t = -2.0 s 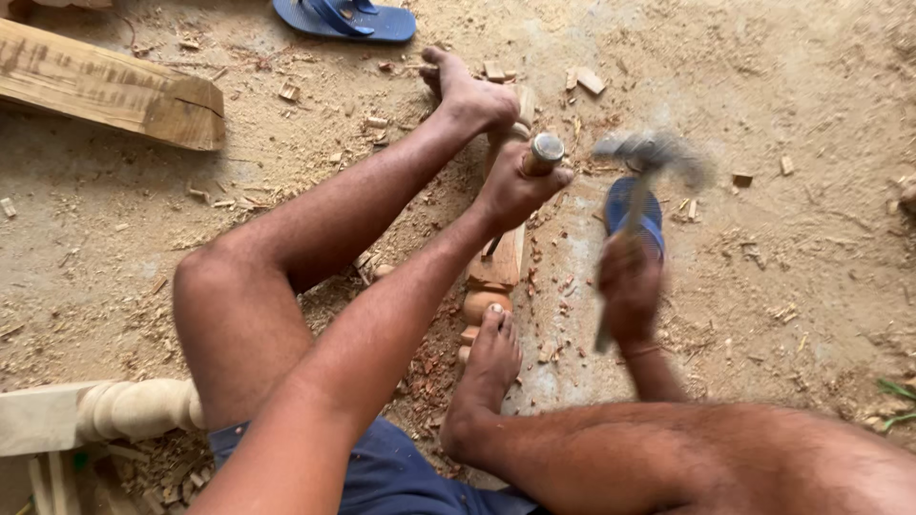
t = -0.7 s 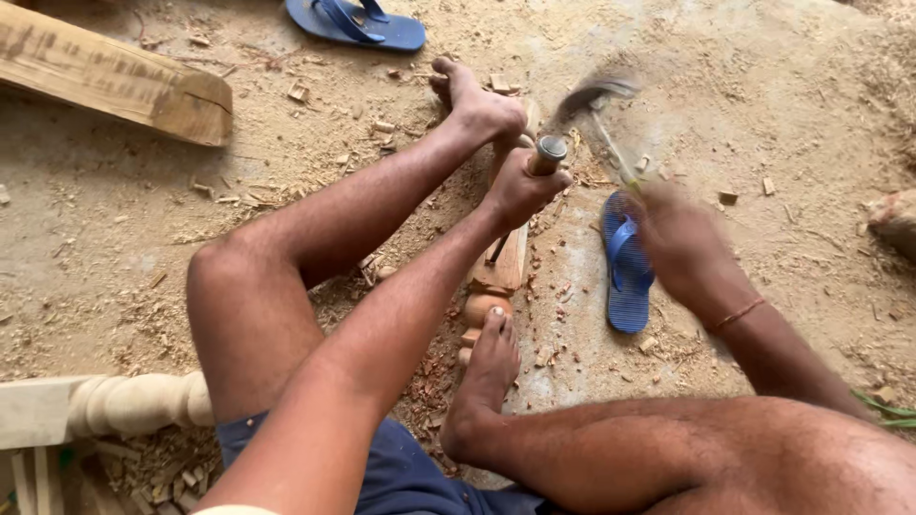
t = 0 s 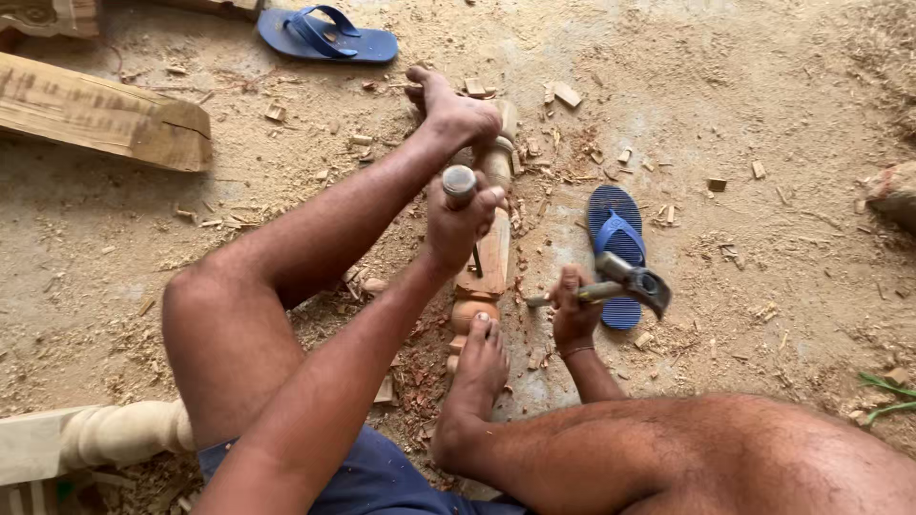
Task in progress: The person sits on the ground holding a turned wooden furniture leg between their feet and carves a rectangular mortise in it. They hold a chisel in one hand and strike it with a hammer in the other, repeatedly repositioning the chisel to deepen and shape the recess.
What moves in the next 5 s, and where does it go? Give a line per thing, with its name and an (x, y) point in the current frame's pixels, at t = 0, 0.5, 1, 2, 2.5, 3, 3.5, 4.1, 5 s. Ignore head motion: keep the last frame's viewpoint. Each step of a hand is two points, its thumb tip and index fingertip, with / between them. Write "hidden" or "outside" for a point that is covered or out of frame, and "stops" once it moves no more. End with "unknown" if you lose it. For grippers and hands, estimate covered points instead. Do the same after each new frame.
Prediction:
steel claw hammer: (607, 289) (594, 298) (591, 298) (595, 297) (625, 243) (756, 346) (605, 292) (556, 312) (574, 337)
metal-capped chisel: (465, 215) (479, 211) (477, 212) (478, 221) (474, 268) (492, 270) (491, 345) (395, 285) (408, 295)
left hand: (495, 189)/(487, 203) (513, 188)/(500, 207) (514, 194)/(500, 215) (512, 206)/(503, 222) (511, 270)/(500, 274) (523, 274)/(515, 273) (512, 379)/(522, 377) (424, 262)/(416, 277) (431, 291)/(424, 296)
right hand: (569, 267)/(560, 288) (557, 272)/(550, 290) (555, 271)/(549, 288) (559, 271)/(556, 297) (614, 303)/(592, 315) (672, 378)/(648, 360) (575, 312)/(577, 339) (529, 333)/(568, 297) (481, 402)/(484, 380)

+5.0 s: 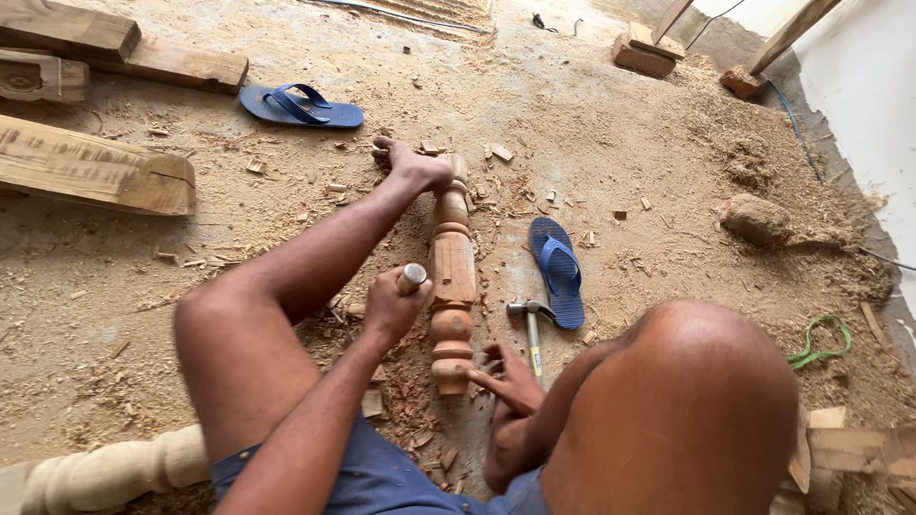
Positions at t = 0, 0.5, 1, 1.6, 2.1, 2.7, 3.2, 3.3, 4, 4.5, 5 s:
steel claw hammer: (534, 338) (534, 338) (534, 338) (534, 338) (534, 338) (536, 315) (568, 254) (559, 262) (567, 271) (547, 182) (519, 171)
metal-capped chisel: (406, 290) (401, 309) (427, 307) (456, 326) (426, 302) (404, 251) (458, 218) (458, 218) (481, 214) (477, 212) (467, 208)
left hand: (426, 285)/(420, 290) (422, 312)/(414, 307) (419, 141)/(454, 168) (466, 334)/(460, 327) (445, 310)/(429, 311) (425, 229)/(414, 244) (481, 194)/(478, 207) (480, 195)/(477, 207) (508, 203)/(497, 216) (506, 197)/(491, 213) (493, 193)/(484, 208)
right hand: (476, 370)/(473, 360) (515, 365)/(510, 360) (583, 351)/(574, 349) (733, 494)/(714, 480) (766, 381)/(745, 380) (550, 314)/(545, 324) (549, 240)/(547, 258) (542, 246)/(539, 260) (541, 258)/(541, 279) (572, 204)/(562, 212) (560, 189)/(565, 221)

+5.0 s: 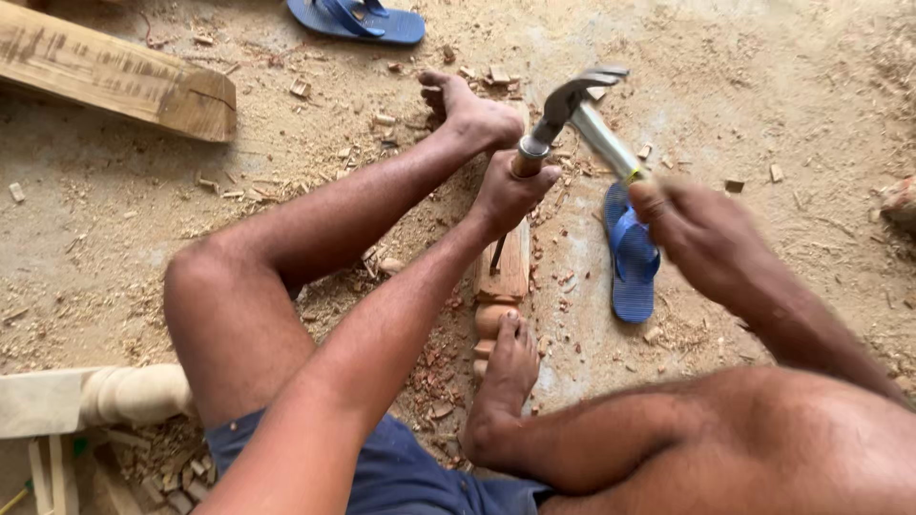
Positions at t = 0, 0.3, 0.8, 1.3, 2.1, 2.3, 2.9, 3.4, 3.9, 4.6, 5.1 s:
steel claw hammer: (601, 136) (587, 138) (618, 87) (578, 143) (625, 260) (623, 270) (611, 280) (612, 282) (612, 284) (728, 235) (721, 228)
metal-capped chisel: (518, 186) (520, 189) (521, 188) (524, 187) (506, 214) (513, 211) (508, 211) (510, 219) (513, 222) (525, 231) (536, 248)
left hand: (555, 170)/(540, 188) (559, 169)/(539, 187) (558, 168)/(542, 187) (560, 172)/(547, 183) (537, 187)/(533, 201) (546, 177)/(543, 185) (544, 189)/(534, 204) (547, 198)/(537, 219) (552, 202)/(539, 223) (563, 224)/(543, 237) (571, 244)/(547, 257)
right hand: (648, 193)/(645, 237) (641, 169)/(648, 209) (655, 150)/(647, 193) (641, 167)/(644, 209) (597, 256)/(588, 274) (594, 263)/(586, 281) (580, 272)/(577, 291) (581, 274)/(577, 292) (581, 273)/(577, 292) (706, 299)/(667, 304) (693, 318)/(683, 309)

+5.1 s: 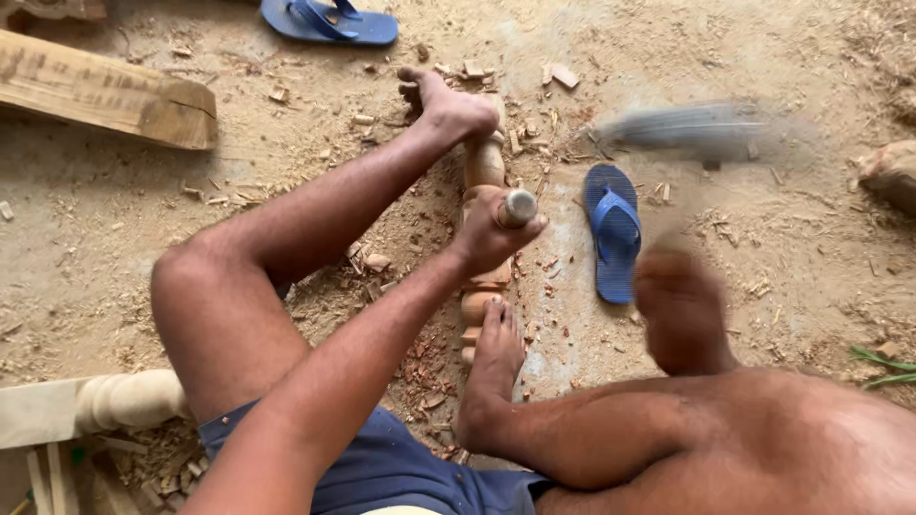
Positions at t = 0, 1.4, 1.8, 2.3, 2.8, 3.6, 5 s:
steel claw hammer: (687, 193) (594, 242) (588, 246) (593, 245) (595, 246) (776, 89) (644, 73)
metal-capped chisel: (508, 225) (486, 186) (484, 189) (479, 186) (482, 182) (504, 174) (497, 164)
left hand: (541, 218)/(519, 232) (520, 157)/(506, 173) (518, 165)/(507, 181) (509, 160)/(504, 174) (512, 157)/(505, 172) (537, 156)/(524, 174) (532, 147)/(518, 158)
right hand: (647, 267)/(643, 264) (568, 268)/(568, 283) (568, 272)/(567, 285) (571, 273)/(568, 281) (573, 271)/(569, 279) (735, 177)/(698, 200) (639, 93)/(636, 120)

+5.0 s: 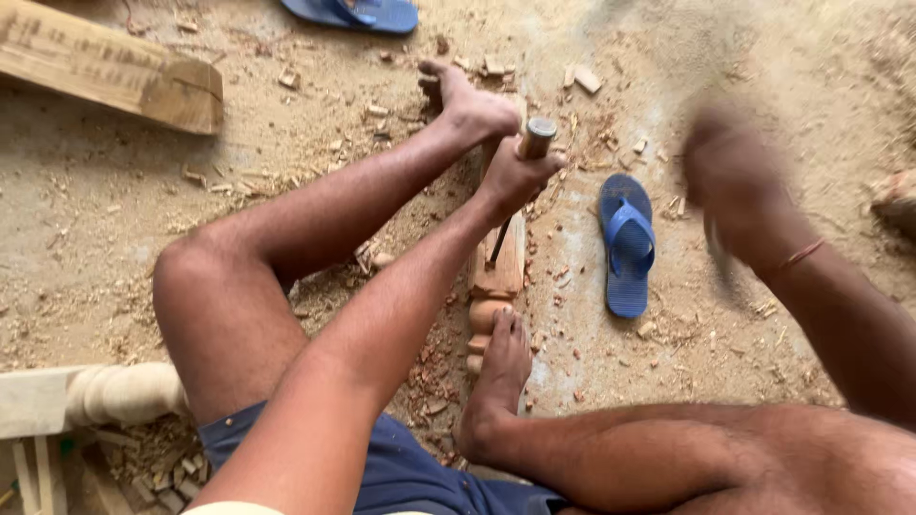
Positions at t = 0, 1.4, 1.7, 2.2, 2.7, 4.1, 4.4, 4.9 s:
steel claw hammer: (701, 100) (659, 138) (633, 246) (637, 260) (651, 263) (667, 265) stops
metal-capped chisel: (522, 175) (524, 242) (469, 188) (508, 191) (497, 175) (504, 191) (542, 203) (558, 201)
left hand: (561, 160)/(545, 170) (558, 230)/(545, 237) (500, 152)/(492, 165) (543, 169)/(536, 185) (532, 147)/(520, 164) (537, 160)/(535, 182) (584, 198)/(564, 212) (602, 193)/(579, 204)
right hand: (692, 120)/(687, 149) (622, 183)/(623, 213) (602, 246)/(595, 262) (599, 258)/(593, 277) (609, 258)/(605, 283) (625, 257)/(615, 279) stops

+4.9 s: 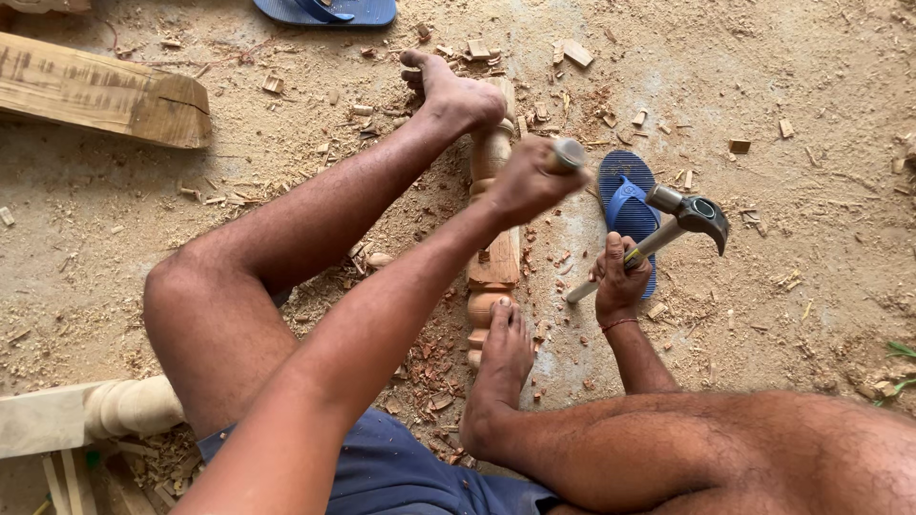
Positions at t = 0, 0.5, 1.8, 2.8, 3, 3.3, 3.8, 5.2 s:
steel claw hammer: (660, 237) (635, 220) (737, 43) (575, 85) (626, 100) (762, 9) (640, 150) (615, 241)
metal-capped chisel: (538, 186) (488, 166) (492, 161) (499, 169) (510, 210) (492, 155) (472, 151) (491, 203)
left hand: (584, 174)/(561, 187) (523, 134)/(512, 154) (533, 134)/(517, 149) (537, 155)/(521, 168) (548, 190)/(530, 206) (521, 123)/(514, 142) (488, 112)/(488, 122) (528, 177)/(519, 199)
right hand: (614, 235)/(609, 264) (600, 231)/(594, 250) (650, 103)/(632, 117) (612, 152)/(617, 192) (626, 149)/(611, 188) (724, 62)/(683, 117) (595, 191)/(595, 220) (587, 259)/(590, 279)

